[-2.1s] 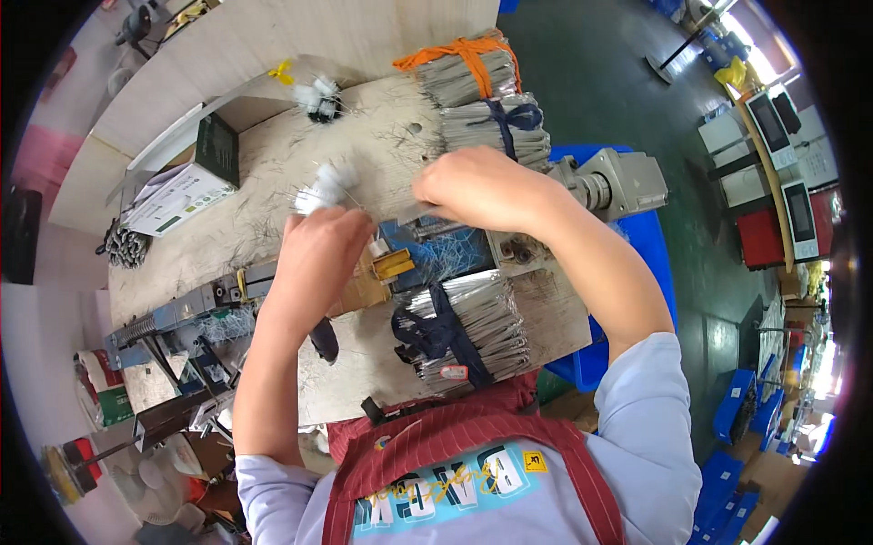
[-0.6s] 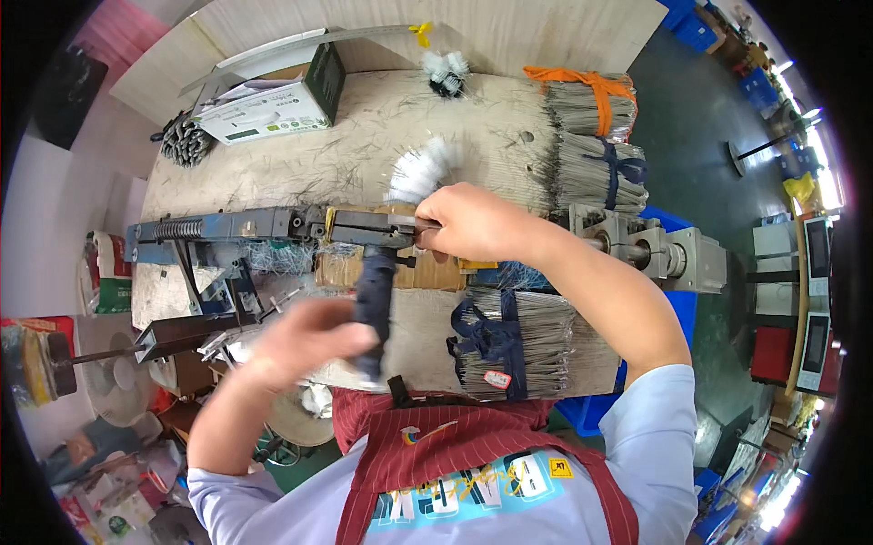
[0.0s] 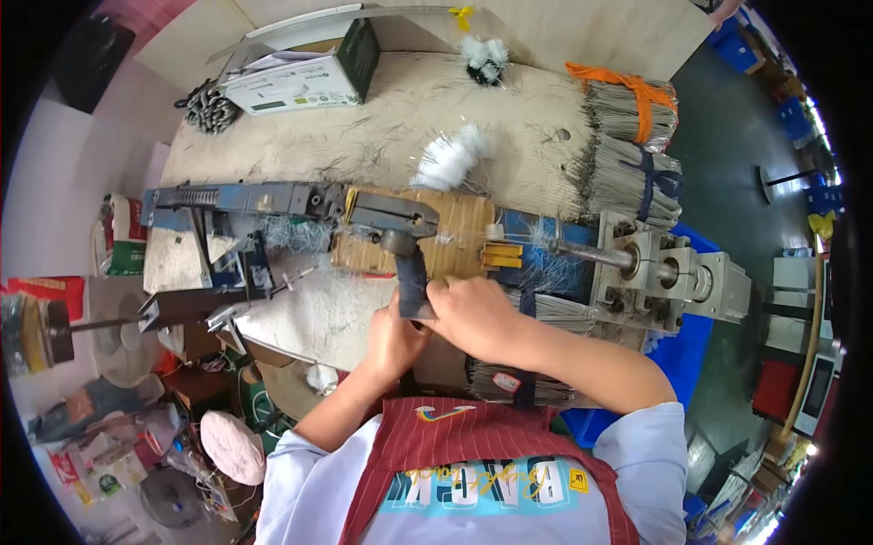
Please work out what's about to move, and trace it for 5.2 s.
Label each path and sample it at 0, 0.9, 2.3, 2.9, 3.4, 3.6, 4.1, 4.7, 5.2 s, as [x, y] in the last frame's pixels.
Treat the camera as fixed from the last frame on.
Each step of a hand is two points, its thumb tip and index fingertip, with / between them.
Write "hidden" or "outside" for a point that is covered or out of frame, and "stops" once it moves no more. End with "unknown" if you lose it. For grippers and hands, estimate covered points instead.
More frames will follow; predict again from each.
flat metal scraper plate: [420, 311] [547, 300] [485, 208] [467, 254] [518, 210] [511, 228] [505, 283] [499, 333] [505, 295]
black cloth-wrapped clamp handle: [412, 286] [412, 288] [412, 288] [412, 288] [412, 288] [412, 288] [412, 288] [412, 288] [429, 290]
yellow bristle holder: [502, 255] [524, 305] [489, 237] [472, 230] [475, 228] [471, 228] [470, 239] [492, 255] [492, 255]
left hand: [428, 316]/[413, 292] [367, 312]/[384, 331] [457, 234]/[480, 232] [421, 227]/[472, 227] [427, 233]/[476, 221] [421, 231]/[473, 228] [444, 241]/[481, 231] [272, 342]/[306, 352] [250, 357]/[250, 358]
right hand: [421, 316]/[443, 300] [535, 308]/[532, 292] [485, 235]/[503, 228] [497, 266]/[503, 252] [547, 235]/[554, 219] [533, 256]/[533, 227] [514, 276]/[509, 230] [490, 347]/[496, 319] [426, 314]/[445, 295]

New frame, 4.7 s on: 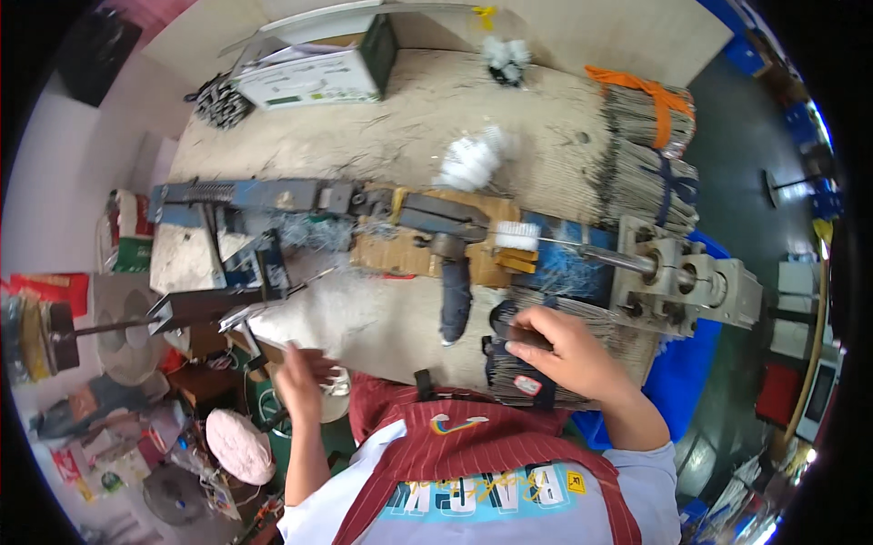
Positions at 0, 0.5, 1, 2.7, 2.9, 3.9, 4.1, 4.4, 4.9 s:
flat metal scraper plate: [522, 335] [531, 297] [538, 253] [644, 355] [670, 364] [505, 276] [490, 252] [460, 217] [465, 208]
black cloth-wrapped clamp handle: [456, 296] [461, 293] [461, 287] [447, 287] [447, 287] [447, 287] [447, 287] [442, 281] [369, 273]
thin wire brush stem: hidden hidden hidden [638, 370] [665, 348] [533, 238] [489, 236] hidden hidden
left hand: [286, 344]/[320, 354] [262, 359]/[261, 360] [458, 347]/[456, 322] [477, 319]/[484, 311] [555, 338]/[566, 314] [489, 243]/[480, 241] [369, 239]/[371, 238] [453, 287]/[445, 279] [370, 290]/[364, 277]
right hand: [514, 350]/[519, 322] [448, 316]/[466, 296] [573, 256]/[573, 246] [647, 367]/[653, 358] [671, 359]/[685, 343] [536, 257]/[526, 234] [516, 248]/[521, 240] [480, 231]/[490, 231] [474, 233]/[481, 234]

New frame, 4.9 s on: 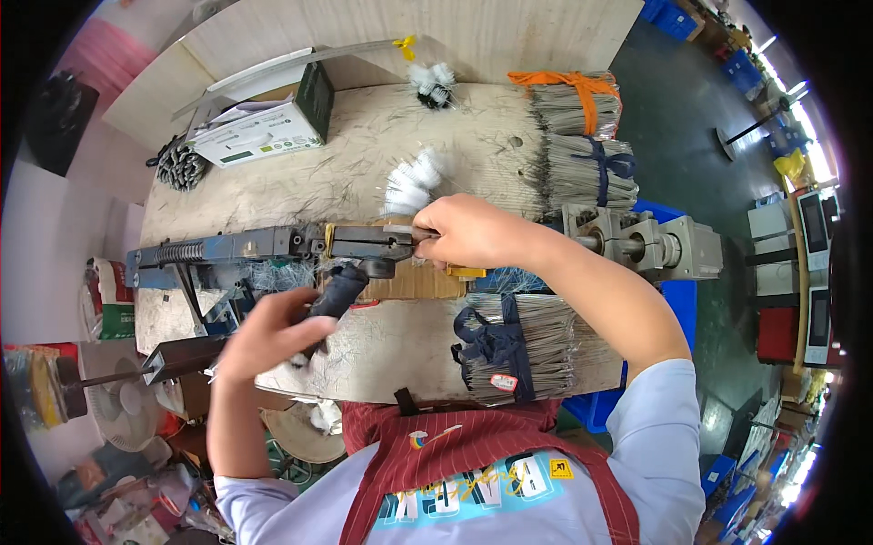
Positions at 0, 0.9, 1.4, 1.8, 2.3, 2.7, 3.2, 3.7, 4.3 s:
flat metal scraper plate: [409, 232] [468, 253] [514, 299] [557, 249] [487, 224] [454, 230] [511, 209] [443, 253] hidden
black cloth-wrapped clamp handle: [331, 305] [400, 309] [400, 309] [400, 309] [400, 309] [400, 309] hidden hidden hidden
yellow bristle holder: [467, 271] [467, 271] [485, 306] [529, 251] [492, 249] [467, 248] [441, 246] [440, 242] [440, 254]
white bristle tuft: hidden hidden [286, 330] [501, 250] [451, 246] [449, 248] [445, 251] [445, 242] [445, 243]
left hand: [335, 321]/[330, 311] [325, 347]/[335, 351] [291, 336]/[305, 346] [498, 259]/[508, 279] [448, 254]/[470, 267] [445, 255]/[468, 270] [391, 249]/[442, 241] [389, 257]/[442, 246] [402, 258]/[448, 250]
right hand: [421, 252]/[429, 252] [488, 265]/[484, 247] [503, 306]/[495, 291] [541, 259]/[544, 236] [507, 233]/[510, 221] [466, 245]/[478, 231] [507, 220]/[502, 202] [479, 255]/[482, 243] [489, 282]/[469, 239]

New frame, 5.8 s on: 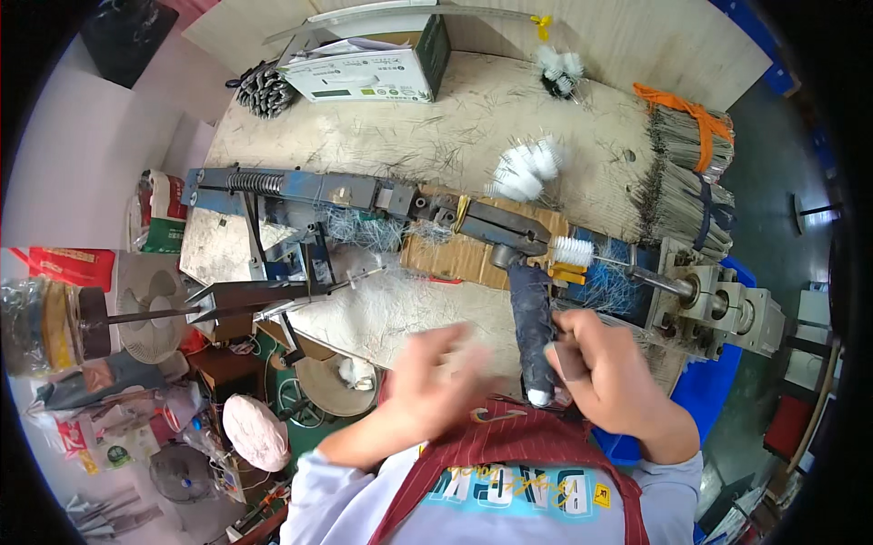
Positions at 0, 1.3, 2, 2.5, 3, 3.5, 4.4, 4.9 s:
flat metal scraper plate: hidden hidden [629, 241] [546, 247] [517, 235] [514, 230] [587, 265] [581, 270]
black cloth-wrapped clamp handle: [533, 327] [473, 292] [473, 292] [473, 292] [491, 289] [514, 307] [500, 297] [500, 297]
thin wire brush stem: hidden [635, 367] [619, 234] [535, 239] hidden hidden hidden hidden
left hand: [484, 367]/[481, 345] [448, 313]/[455, 309] [600, 240]/[585, 232] [430, 251]/[433, 246] [505, 293]/[491, 278] [550, 337]/[543, 348] [297, 343]/[294, 346] [301, 339]/[304, 347]
right hand: [557, 363]/[563, 321] [643, 381]/[654, 377] [655, 255]/[658, 243] [563, 259]/[569, 249] [535, 247]/[544, 243] [533, 244]/[539, 241] [585, 270]/[590, 257] [580, 276]/[581, 259]

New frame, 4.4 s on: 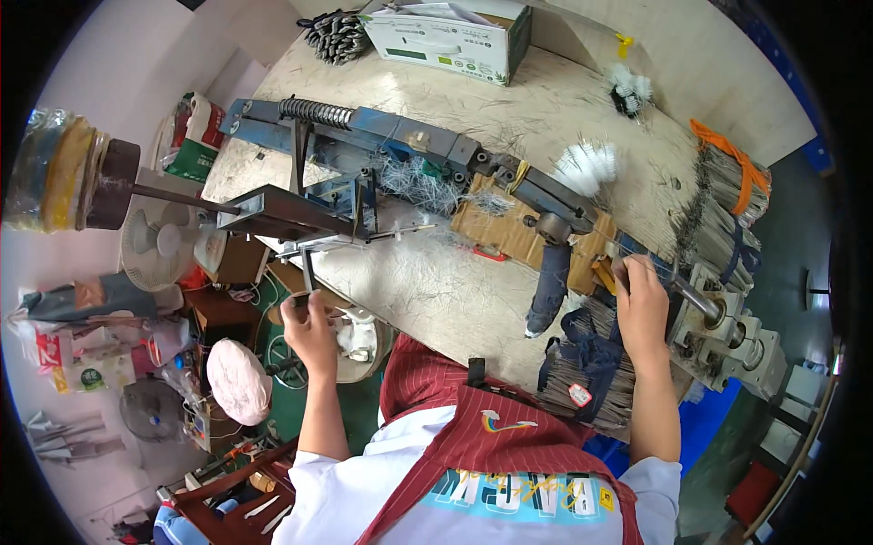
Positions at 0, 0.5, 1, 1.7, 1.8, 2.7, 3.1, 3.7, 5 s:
flat metal scraper plate: [621, 272] [615, 276] [615, 277] [680, 320] [708, 303] [650, 217] [624, 230] [688, 237] hidden
yellow bristle holder: [604, 274] [599, 278] [598, 275] [649, 309] [677, 297] [639, 230] [616, 254] [603, 240] [610, 248]
white bristle tuft: hidden hidden hidden [584, 312] [599, 296] [613, 245] [611, 248] [608, 245] [621, 247]
left hand: [312, 293]/[307, 297] [318, 290]/[318, 299] [406, 234]/[414, 243] [577, 323]/[570, 341] [592, 307]/[585, 328] [608, 252]/[610, 274] [607, 251]/[614, 272] [569, 222]/[603, 241] [597, 252]/[612, 247]
right hand: [618, 277]/[625, 265] [612, 281]/[617, 265] [611, 281]/[616, 264] [660, 310]/[661, 296] [692, 299]/[693, 284] [657, 227]/[665, 216] [627, 253]/[634, 243] [684, 252]/[686, 225] [642, 287]/[648, 249]

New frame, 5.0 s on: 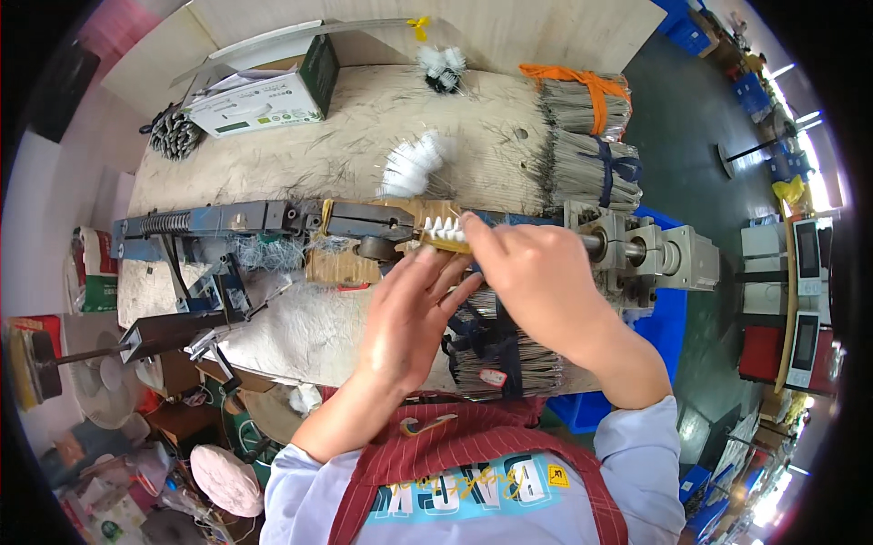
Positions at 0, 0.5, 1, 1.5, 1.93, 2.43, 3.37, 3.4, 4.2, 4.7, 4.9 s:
flat metal scraper plate: hidden [487, 295] [296, 291] [305, 275] [294, 282] [301, 273] [299, 256] [299, 256] [290, 255] [481, 318] [502, 280]
yellow bristle holder: [443, 240] [466, 262] stops
metal dispenser lever: [222, 362] [222, 362] [217, 366] [198, 366] [196, 364] [193, 364] [201, 361] [201, 359] [208, 365] [185, 370] [202, 365]
left hand: [422, 253]/[448, 236] [469, 334]/[477, 304] [265, 371]/[242, 372] [242, 378]/[235, 375] [246, 376]/[236, 374] [247, 376]/[235, 374] [250, 380]/[240, 376] [250, 380]/[240, 376] [245, 377]/[238, 374] [194, 395]/[196, 392] [219, 385]/[218, 384]
right hand: [493, 260]/[482, 222] [502, 319]/[495, 292] [301, 294]/[296, 287] [308, 282]/[302, 272] [294, 289]/[289, 277] [290, 278]/[291, 271] [287, 261]/[292, 246] [290, 267]/[294, 252] [294, 267]/[293, 251] [484, 323]/[474, 306] [508, 287]/[500, 267]

